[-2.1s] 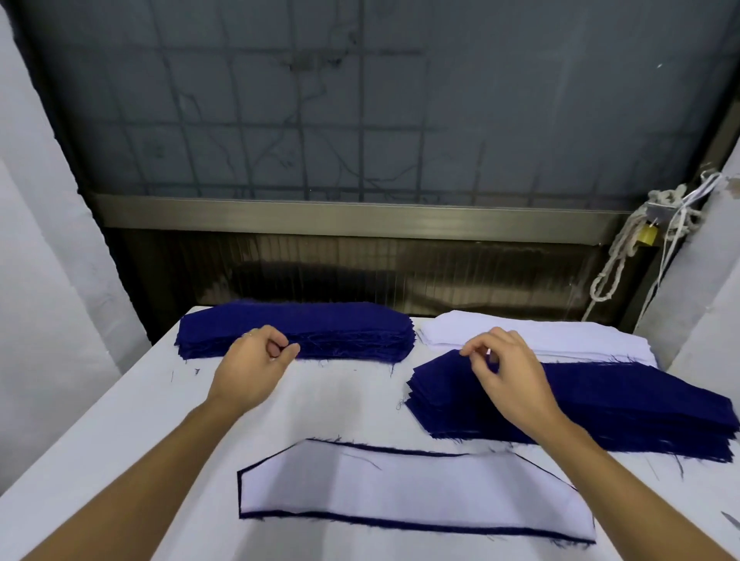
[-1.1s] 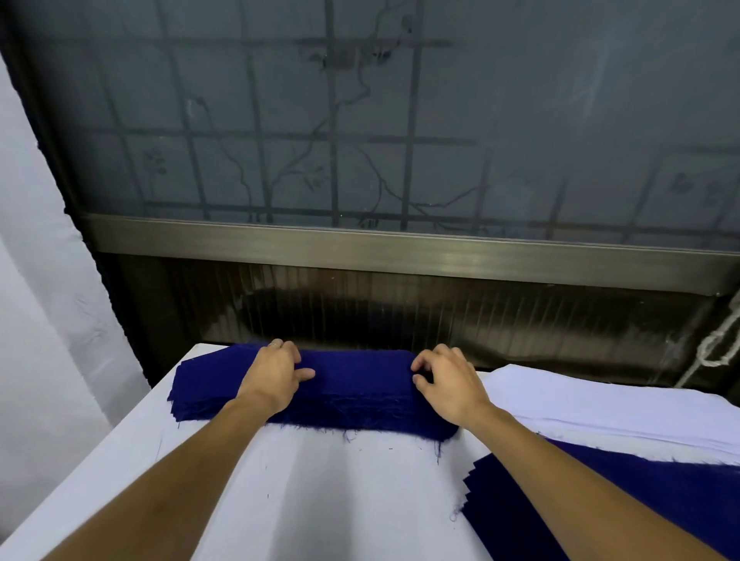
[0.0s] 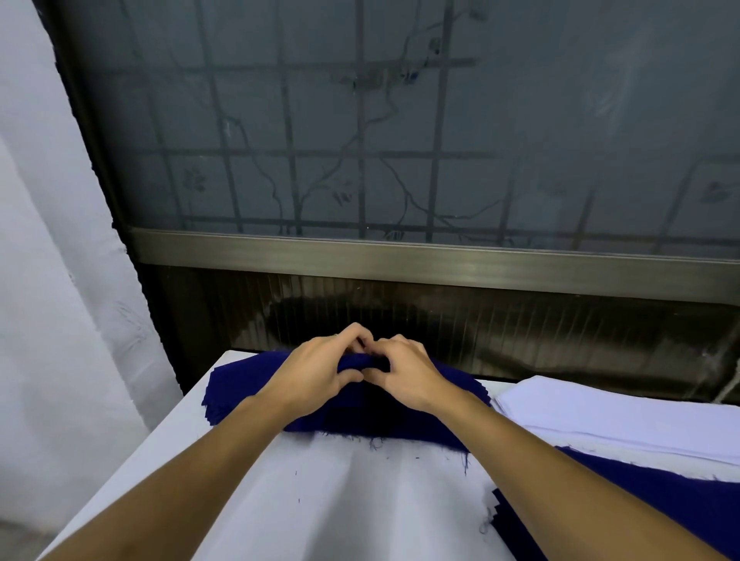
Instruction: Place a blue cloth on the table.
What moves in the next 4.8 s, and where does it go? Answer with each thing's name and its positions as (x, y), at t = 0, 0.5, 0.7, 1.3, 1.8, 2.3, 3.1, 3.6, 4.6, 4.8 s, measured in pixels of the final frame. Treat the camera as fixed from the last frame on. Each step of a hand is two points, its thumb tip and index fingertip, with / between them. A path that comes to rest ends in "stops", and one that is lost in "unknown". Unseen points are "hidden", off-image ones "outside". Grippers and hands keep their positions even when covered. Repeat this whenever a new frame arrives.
blue cloth piece: (350, 372) (365, 380) (385, 380) (474, 425) outside outside outside outside (701, 515) (701, 516)
left hand: (359, 373)/(369, 344) (293, 369)/(298, 364) (284, 358)/(290, 360) (301, 357)/(309, 360) (321, 520)/(313, 542) outside outside outside (503, 459)/(529, 465) (510, 462)/(524, 461)
right hand: (364, 369)/(359, 356) (447, 357)/(455, 361) (490, 358)/(496, 367) (658, 405)/(644, 413) outside outside outside outside outside outside

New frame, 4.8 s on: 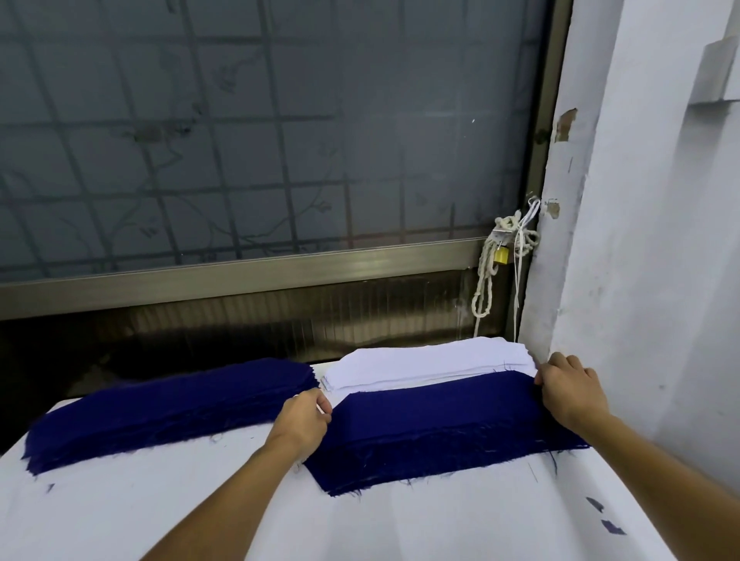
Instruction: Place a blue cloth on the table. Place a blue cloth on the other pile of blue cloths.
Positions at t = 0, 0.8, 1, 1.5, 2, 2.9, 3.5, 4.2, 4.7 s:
blue cloth piece: (437, 408) (456, 406) stops
blue cloth piece: (173, 400) (173, 400) (173, 400) (189, 383) (192, 383) (202, 347) (276, 460) outside outside
left hand: (316, 413)/(325, 409) (191, 385)/(189, 377) (191, 388)/(184, 382) (193, 390)/(197, 390) (144, 395)/(139, 387) (89, 341)/(94, 338) (151, 442)/(148, 452) outside outside
right hand: (545, 379)/(536, 376) (313, 357)/(307, 359) (285, 359)/(283, 362) (234, 369)/(230, 349) (259, 358)/(260, 354) (314, 313)/(313, 323) (389, 409)/(396, 421) (414, 516)/(421, 510) (426, 507)/(439, 520)

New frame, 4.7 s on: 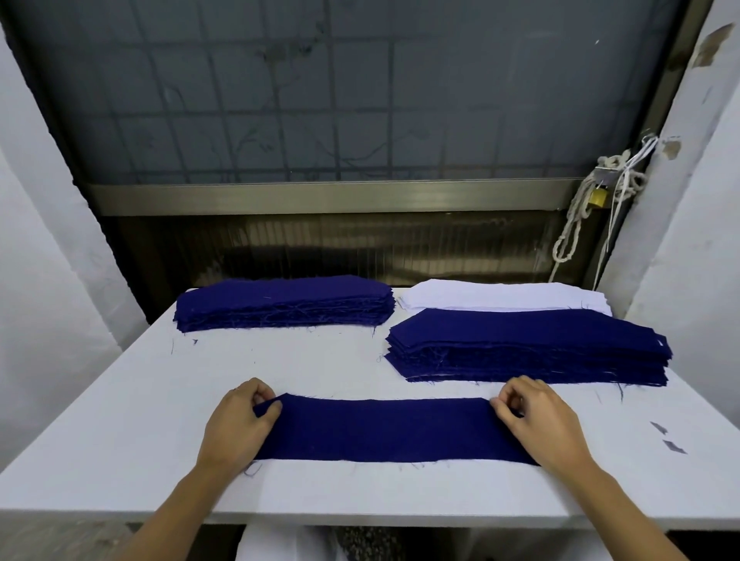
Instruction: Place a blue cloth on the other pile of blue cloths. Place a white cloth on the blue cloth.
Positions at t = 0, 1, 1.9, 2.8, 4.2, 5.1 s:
blue cloth piece: (387, 429) hidden hidden (381, 446) stops
white cloth piece: (504, 295) (504, 295) (518, 291) (396, 263) (381, 423) (376, 424)
left hand: (275, 403)/(273, 406) (415, 276)/(411, 279) (447, 263)/(443, 267) (290, 227)/(292, 236) (264, 399)/(257, 410) (256, 404)/(258, 410)
right hand: (494, 401)/(505, 410) (468, 285)/(471, 288) (455, 275)/(459, 256) (465, 271)/(466, 275) (492, 405)/(503, 410) (490, 408)/(491, 410)

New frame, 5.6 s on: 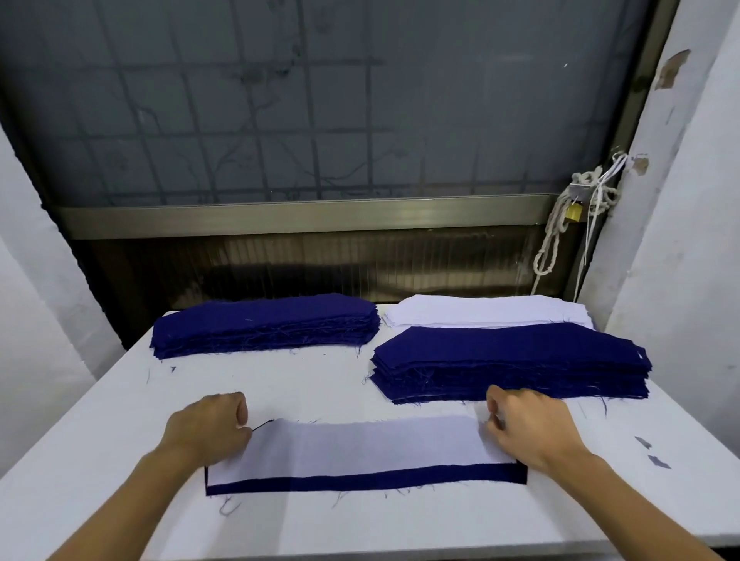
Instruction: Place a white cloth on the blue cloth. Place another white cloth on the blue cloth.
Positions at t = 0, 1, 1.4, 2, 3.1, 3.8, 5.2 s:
white cloth piece: (488, 310) (488, 310) (503, 303) (502, 300) (415, 250) (382, 291) (367, 447)
left hand: (247, 425)/(239, 422) (407, 303)/(400, 305) (413, 305)/(406, 302) (423, 291)/(417, 290) (348, 228)/(341, 244) (272, 260)/(277, 270) (247, 432)/(243, 431)
right hand: (492, 414)/(499, 412) (455, 306)/(460, 310) (450, 308)/(458, 310) (450, 308)/(457, 300) (459, 266)/(463, 275) (469, 276)/(465, 289) (481, 435)/(474, 429)

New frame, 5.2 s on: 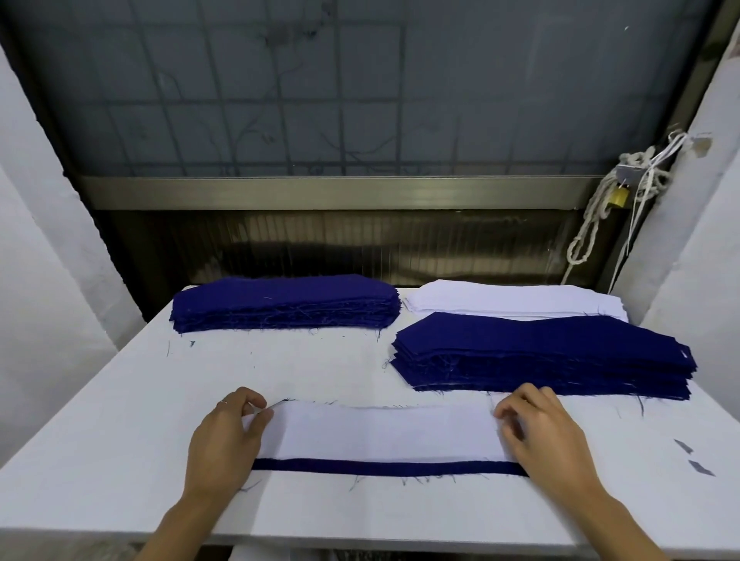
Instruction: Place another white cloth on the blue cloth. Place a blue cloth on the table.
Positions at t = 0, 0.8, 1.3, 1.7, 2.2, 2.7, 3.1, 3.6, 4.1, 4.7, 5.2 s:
blue cloth piece: (286, 293) (286, 293) (286, 293) (285, 291) (294, 287) (300, 289) (294, 281) (312, 252) (359, 312) (388, 424) (386, 438)
left hand: (265, 411)/(261, 410) (262, 290)/(263, 289) (270, 292)/(263, 295) (272, 291)/(277, 290) (296, 278)/(295, 270) (289, 279)/(288, 276) (233, 276)/(233, 277) (221, 246)/(224, 247) (246, 282)/(248, 287) (264, 392)/(259, 405) (264, 403)/(254, 416)
right hand: (506, 428)/(500, 422) (410, 298)/(403, 301) (365, 281)/(358, 283) (320, 278)/(316, 259) (309, 272)/(307, 269) (337, 264)/(334, 267) (357, 256)/(358, 254) (397, 226)/(396, 231) (464, 296)/(460, 307) (499, 400)/(489, 408) (503, 417)/(501, 405)

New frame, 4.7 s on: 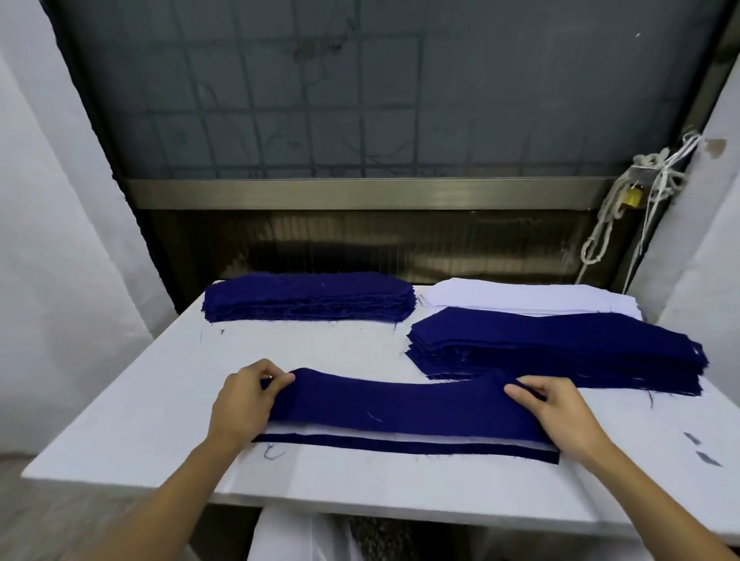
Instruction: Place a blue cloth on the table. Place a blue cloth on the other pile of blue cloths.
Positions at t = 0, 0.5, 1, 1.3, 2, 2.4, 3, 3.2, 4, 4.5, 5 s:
blue cloth piece: (402, 407) (400, 422) (401, 421) (402, 421) (509, 317) (529, 336) (529, 336) (537, 339) stops
blue cloth piece: (309, 288) (309, 288) (309, 288) (309, 288) (309, 288) (309, 288) (309, 288) (309, 288) (309, 288) (318, 274) (319, 270)
left hand: (288, 374)/(284, 385) (288, 384)/(279, 396) (299, 391)/(284, 396) (297, 399)/(298, 404) (407, 283)/(424, 284) (431, 307)/(443, 308) (420, 314)/(427, 314) (393, 287)/(396, 289) (314, 285)/(310, 285) (316, 286)/(322, 288) (292, 278)/(288, 272)
right hand: (508, 388)/(498, 395) (513, 405)/(511, 394) (502, 405)/(517, 402) (507, 405)/(517, 403) (658, 313)/(624, 317) (665, 323)/(647, 327) (659, 325)/(648, 317) (604, 299)/(590, 293) (387, 276)/(385, 275) (354, 272)/(350, 259) (374, 267)/(373, 264)

